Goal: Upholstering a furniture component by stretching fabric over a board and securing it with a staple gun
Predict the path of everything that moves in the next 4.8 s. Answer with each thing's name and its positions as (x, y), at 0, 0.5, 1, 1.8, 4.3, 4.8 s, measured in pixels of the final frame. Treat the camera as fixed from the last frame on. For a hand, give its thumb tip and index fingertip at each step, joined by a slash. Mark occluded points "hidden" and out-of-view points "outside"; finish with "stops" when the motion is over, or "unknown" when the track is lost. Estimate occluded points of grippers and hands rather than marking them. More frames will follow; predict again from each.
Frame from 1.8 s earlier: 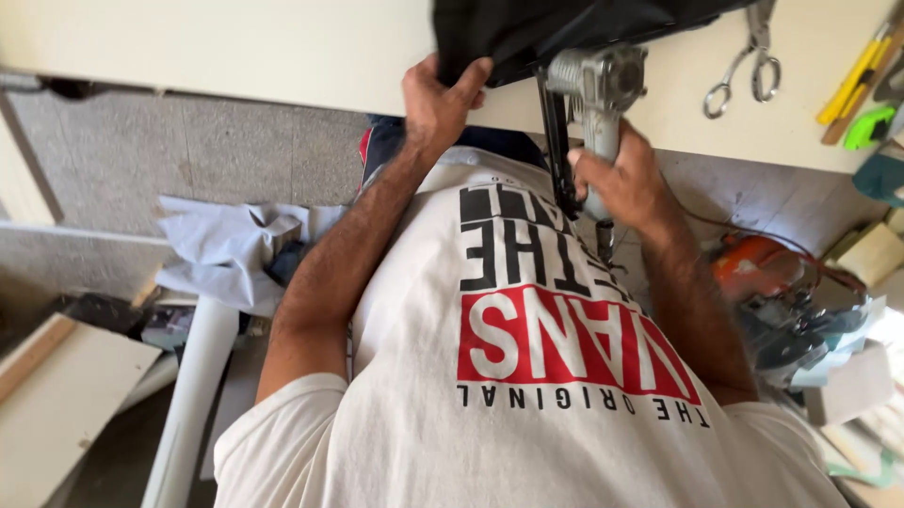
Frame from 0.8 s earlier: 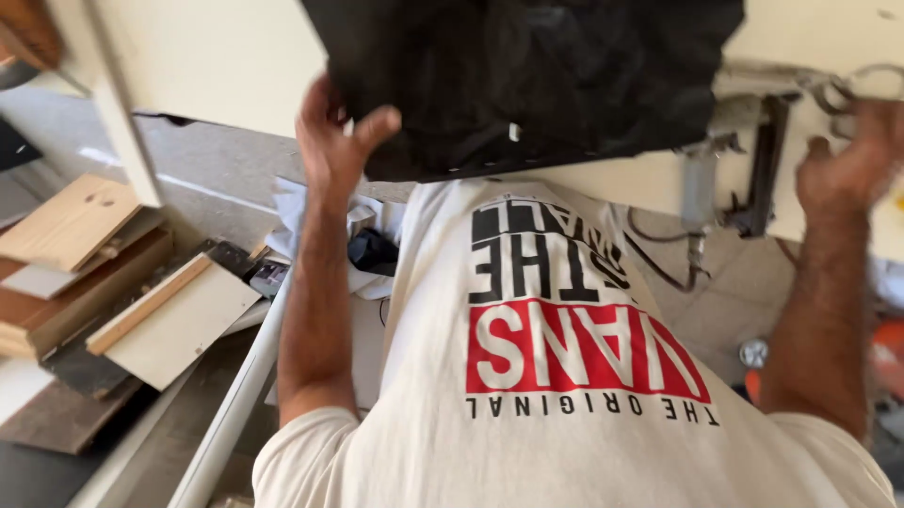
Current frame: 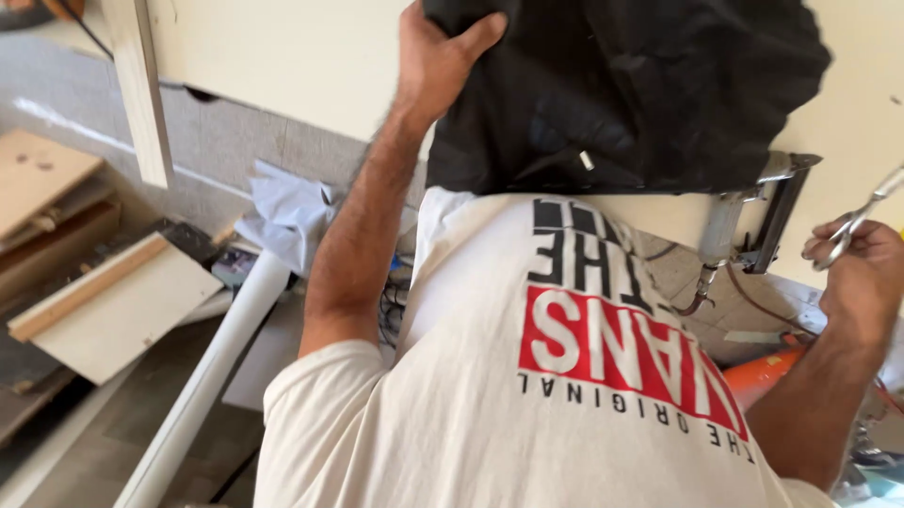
board covered in black fabric: (614, 85) (603, 81) (603, 82) (606, 86) (697, 71) (708, 81)
large steel scissors: (873, 200) (620, 132) (585, 113) (561, 117) (777, 144) (677, 127)
left hand: (499, 22)/(475, 30) (499, 28)/(482, 30) (511, 65)/(503, 48) (505, 72)/(505, 46) outside (788, 15)/outside
right hand: (806, 244)/(820, 223) (585, 198)/(649, 173) (547, 199)/(626, 150) (541, 184)/(605, 168) (801, 115)/(827, 141) (650, 174)/(716, 176)

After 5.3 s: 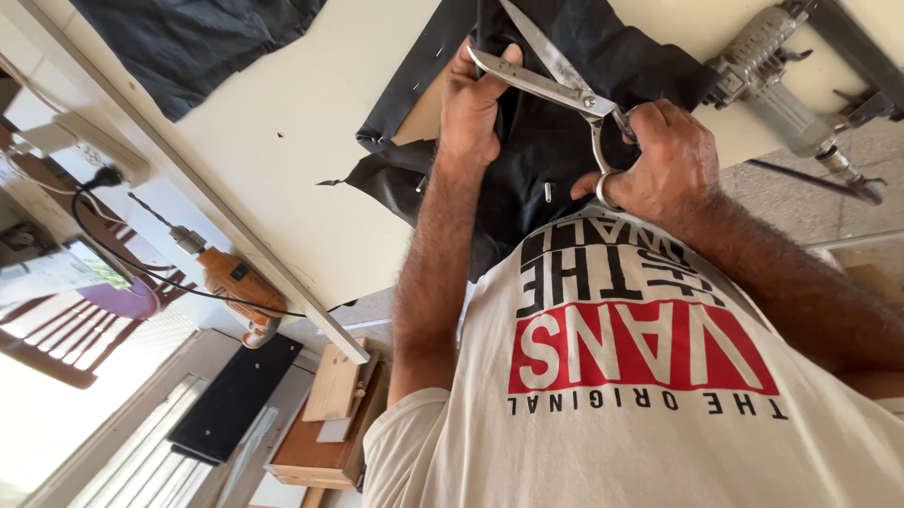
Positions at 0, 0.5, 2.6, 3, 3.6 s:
board covered in black fabric: (530, 124) (531, 129) (520, 103) (500, 110) (490, 133)
large steel scissors: (589, 102) (576, 109) outside outside (731, 30)
left hand: (521, 55)/(507, 55) (506, 68)/(494, 59) outside (519, 19)/outside (532, 62)/(498, 18)
right hand: (566, 194)/(637, 139) (551, 197)/(626, 148) outside (732, 55)/(753, 56) (781, 85)/outside

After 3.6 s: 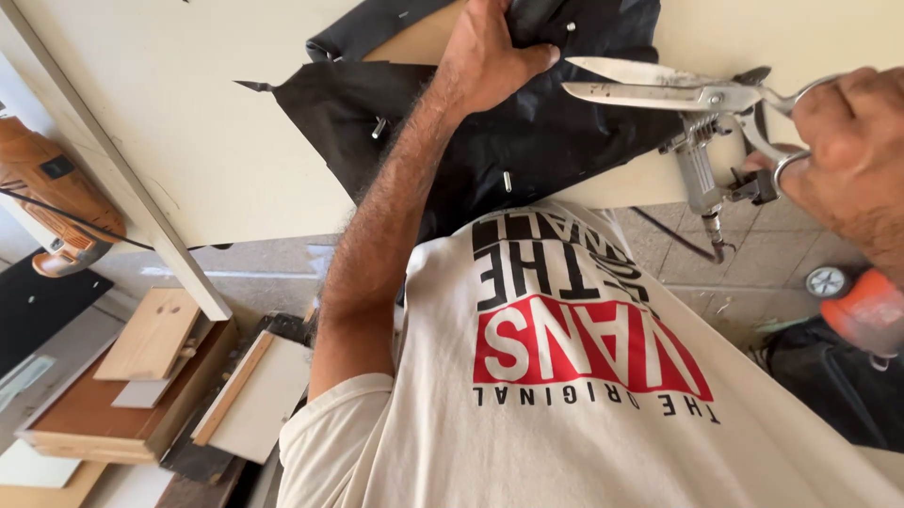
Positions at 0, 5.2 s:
board covered in black fabric: (487, 110) (496, 80)
large steel scissors: (713, 97) outside
left hand: (555, 54)/outside (345, 54)/(326, 89)
right hand: (734, 158)/(826, 111) outside

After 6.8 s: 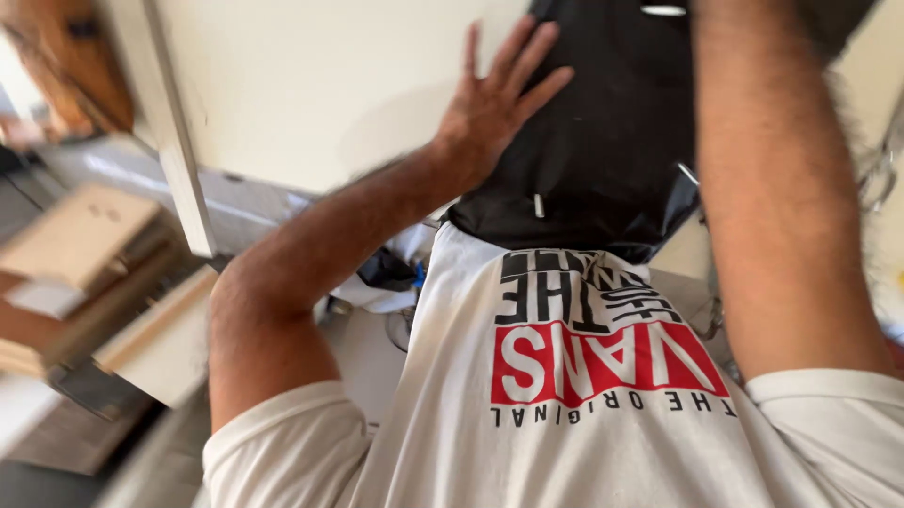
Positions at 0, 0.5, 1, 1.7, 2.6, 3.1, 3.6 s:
board covered in black fabric: (600, 113) (686, 33) (674, 15) (699, 42) (636, 56) (700, 15) (673, 39)
gray pneumatic staple gun: hidden (786, 182) (879, 201) outside (635, 37) (560, 91) (758, 189)
left hand: (491, 98)/(571, 62) (483, 53)/outside (502, 47)/outside (545, 40)/outside (488, 120)/(513, 94) (480, 104)/(476, 105) (539, 29)/outside

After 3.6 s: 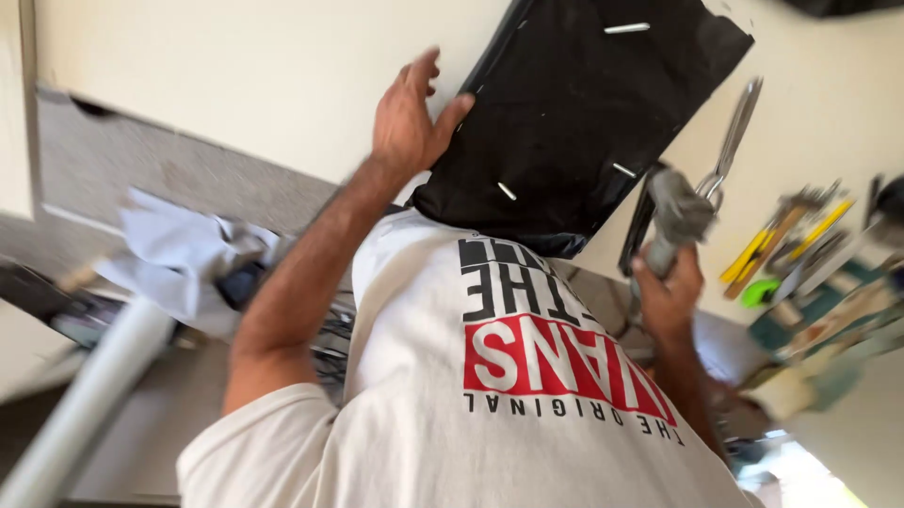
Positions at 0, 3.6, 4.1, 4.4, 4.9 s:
board covered in black fabric: (579, 113) (549, 132) stops
gray pneumatic staple gun: (667, 223) (703, 138) stops
large steel scissors: (720, 169) (612, 13) outside outside outside
right hand: (634, 260)/(649, 236) (646, 81)/(674, 45) (601, 68)/(625, 28) (644, 61)/(665, 22) (581, 47)/(594, 2)

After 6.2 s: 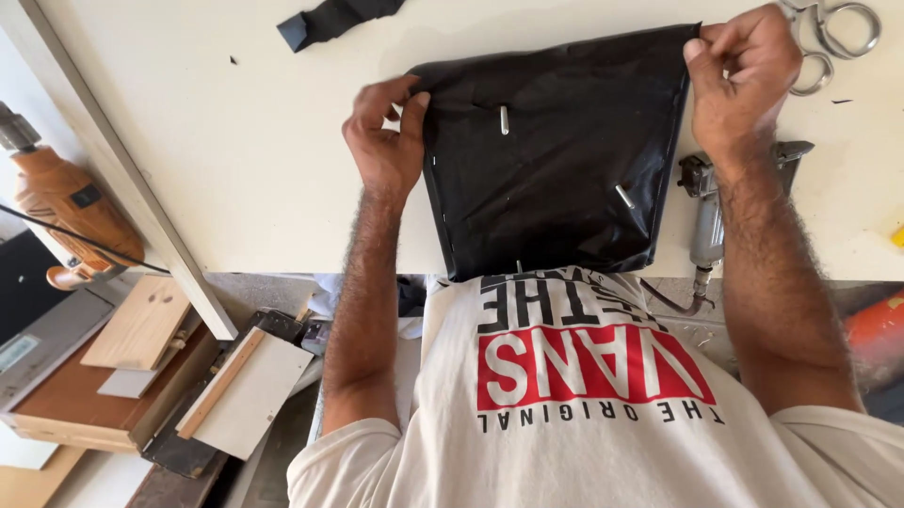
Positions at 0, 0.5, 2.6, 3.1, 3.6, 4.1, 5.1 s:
board covered in black fabric: (551, 155) (548, 157) (565, 150) (567, 153) (545, 150) (577, 167) (622, 161)
gray pneumatic staple gun: (713, 198) (713, 198) (785, 166) (731, 100) (708, 239) (654, 186) (550, 307)
left hand: (422, 94)/(413, 88) (430, 105)/(425, 80) (649, 44)/(622, 33) (653, 44)/(628, 31) (463, 80)/(456, 60) (473, 130)/(455, 131) (468, 151)/(472, 140)
right hand: (690, 40)/(717, 38) (653, 64)/(670, 37) (740, 183)/(767, 167) (713, 140)/(710, 149) (675, 255)/(673, 272) (653, 173)/(674, 163) (576, 304)/(579, 323)

